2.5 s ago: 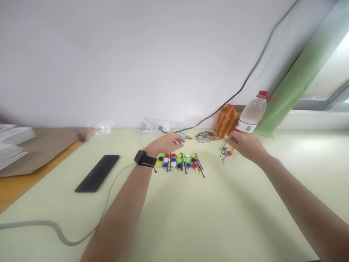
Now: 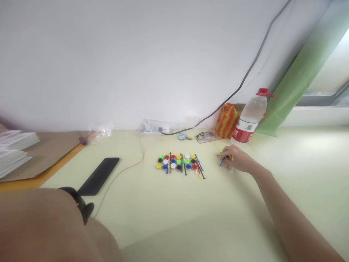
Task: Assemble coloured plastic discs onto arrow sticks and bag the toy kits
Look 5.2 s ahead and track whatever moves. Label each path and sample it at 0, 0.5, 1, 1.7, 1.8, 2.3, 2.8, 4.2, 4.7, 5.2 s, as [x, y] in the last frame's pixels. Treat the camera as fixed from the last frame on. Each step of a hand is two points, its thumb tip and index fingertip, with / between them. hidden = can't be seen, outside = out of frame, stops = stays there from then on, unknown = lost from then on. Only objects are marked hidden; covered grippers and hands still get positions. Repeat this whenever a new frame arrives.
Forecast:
blue plastic disc: hidden hidden hidden [211, 152] [211, 153] [211, 166] hidden [206, 158] stops
blue arrow stick: [222, 161] hidden hidden [213, 151] [214, 151] [216, 157] [223, 161] stops
green plastic disc: [221, 154] [221, 154] [221, 154] hidden hidden hidden hidden [229, 139] [215, 143] [212, 151]
green arrow stick: hidden hidden [224, 153] hidden hidden hidden hidden [226, 138] [218, 139] [214, 150]
right hand: [227, 160]/[222, 162] [230, 151]/[227, 152] [228, 144]/[229, 145] [211, 152]/[212, 151] [210, 155]/[211, 152] [215, 161]/[214, 152] [225, 152]/[223, 151] [232, 144]/[232, 145] [216, 147]/[217, 150] [211, 155]/[212, 153]

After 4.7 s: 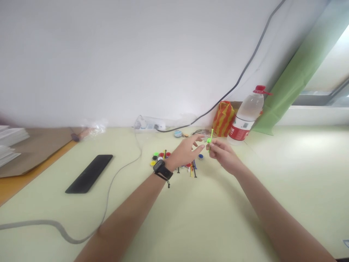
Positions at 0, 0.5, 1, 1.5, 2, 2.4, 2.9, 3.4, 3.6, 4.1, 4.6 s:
green plastic disc: [209, 140] [206, 149] [210, 168] [206, 166] [205, 161] [204, 156] stops
green arrow stick: [212, 135] [208, 147] [218, 168] [213, 166] stops
red plastic disc: [225, 156] [225, 156] [225, 156] [225, 156] [218, 153] [213, 151] [205, 147] [203, 153] [204, 155] [200, 160] hidden
red arrow stick: [220, 154] [220, 154] [220, 154] [220, 154] [222, 152] [223, 146] [207, 144] [206, 148] [207, 149] [217, 159] [217, 159]
left hand: [205, 147]/[207, 139] [206, 153]/[206, 150] [211, 171]/[209, 170] [208, 168]/[207, 169] [206, 168]/[208, 159] [206, 165]/[208, 153] [206, 153]/[211, 146] [206, 158]/[208, 157] [207, 161]/[207, 161] [202, 163]/[202, 163] [203, 160]/[202, 157]
right hand: [210, 144]/[211, 148] [206, 153]/[206, 151] [213, 152]/[213, 147] [227, 145]/[227, 149] [227, 156]/[227, 156] [222, 146]/[223, 147] [206, 152]/[206, 149] [207, 157]/[204, 155] [210, 153]/[205, 153] [227, 152]/[231, 155] [231, 154]/[233, 153]

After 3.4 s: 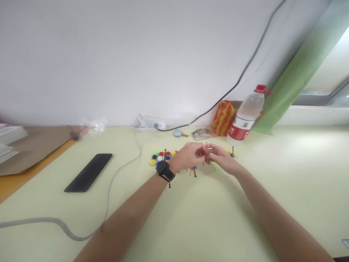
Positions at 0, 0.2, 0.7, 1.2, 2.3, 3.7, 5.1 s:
red plastic disc: [203, 153] [204, 154] [200, 160] hidden hidden hidden hidden
red arrow stick: [207, 148] [207, 149] [216, 159] stops
black plastic disc: hidden hidden hidden hidden [209, 150] [208, 166] [204, 161]
black arrow stick: [233, 151] [233, 151] [233, 149] [233, 149] [209, 154] [210, 153] [214, 161]
left hand: [206, 158]/[208, 157] [207, 161]/[207, 161] [201, 162]/[202, 162] [203, 159]/[202, 157] [211, 154]/[215, 149] [209, 168]/[211, 169] [201, 159]/[205, 156]
right hand: [207, 157]/[204, 154] [210, 152]/[205, 152] [227, 151]/[231, 154] [231, 154]/[233, 153] [211, 153]/[208, 150] [211, 159]/[213, 159] [215, 160]/[219, 159]

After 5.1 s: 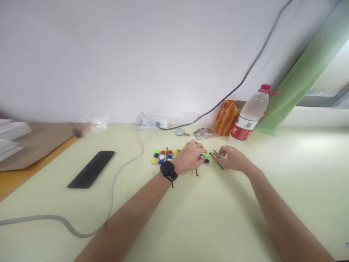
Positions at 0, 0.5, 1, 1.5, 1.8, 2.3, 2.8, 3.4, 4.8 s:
white plastic disc: hidden hidden hidden hidden hidden [209, 149] [209, 155] [204, 162] [200, 162]
white arrow stick: hidden hidden hidden [233, 167] [226, 163] [210, 153] [216, 144] [212, 157] [211, 159]
yellow plastic disc: [230, 149] [230, 149] [230, 149] [230, 149] [230, 149] hidden hidden hidden [220, 143]
yellow arrow stick: hidden hidden hidden [226, 149] [226, 149] hidden hidden hidden [218, 139]
left hand: [203, 158]/[207, 156] [203, 158]/[206, 155] [204, 162]/[204, 158] [207, 159]/[205, 153] [200, 159]/[200, 160] [211, 153]/[213, 149] [213, 163]/[209, 161] [208, 170]/[209, 164] [205, 150]/[207, 140]
right hand: [217, 160]/[221, 159] [217, 161]/[219, 161] [216, 156]/[218, 159] [227, 162]/[231, 163] [229, 158]/[230, 159] [210, 151]/[212, 150] [215, 150]/[212, 149] [216, 149]/[217, 147] [221, 144]/[218, 141]

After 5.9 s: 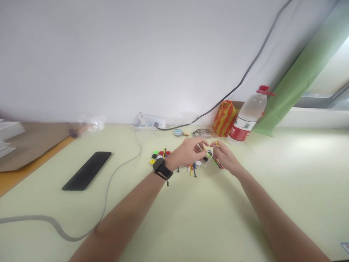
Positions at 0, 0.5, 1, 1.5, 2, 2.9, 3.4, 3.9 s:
yellow plastic disc: [204, 146] [197, 150] [206, 161] hidden hidden [204, 166] stops
yellow arrow stick: [214, 144] [213, 156] [210, 155] hidden hidden hidden hidden hidden
left hand: [207, 153]/[208, 151] [204, 153]/[207, 153] [208, 164]/[209, 164] [209, 167]/[211, 168] [209, 165]/[211, 163] [157, 146]/[160, 142] [165, 160]/[168, 149] [166, 161]/[169, 151]
right hand: [213, 149]/[211, 150] [212, 158]/[212, 161] [214, 158]/[215, 162] [218, 149]/[216, 150] [214, 153]/[215, 148] [209, 158]/[207, 160] [195, 162]/[192, 151] [193, 162]/[190, 152]

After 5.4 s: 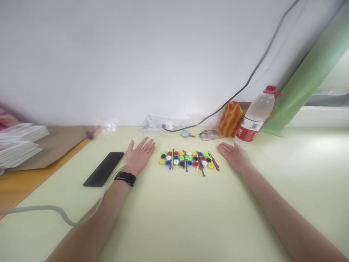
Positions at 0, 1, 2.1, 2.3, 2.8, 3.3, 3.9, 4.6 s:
yellow arrow stick: [213, 160] [213, 160] [213, 160] [214, 159] [216, 152] [215, 160] [214, 163] [217, 163]
left hand: [134, 139]/[148, 138] [150, 140]/[142, 151] [161, 148]/[151, 154] [161, 147]/[151, 154] [160, 145]/[150, 153] [144, 138]/[149, 153] [165, 160]/[166, 175] [187, 179]/[177, 190]
right hand: [233, 143]/[224, 142] [218, 147]/[218, 153] [211, 159]/[212, 160] [213, 155]/[214, 158] [216, 150]/[218, 149] [214, 165]/[217, 169] [212, 165]/[214, 169] [216, 166]/[216, 167]

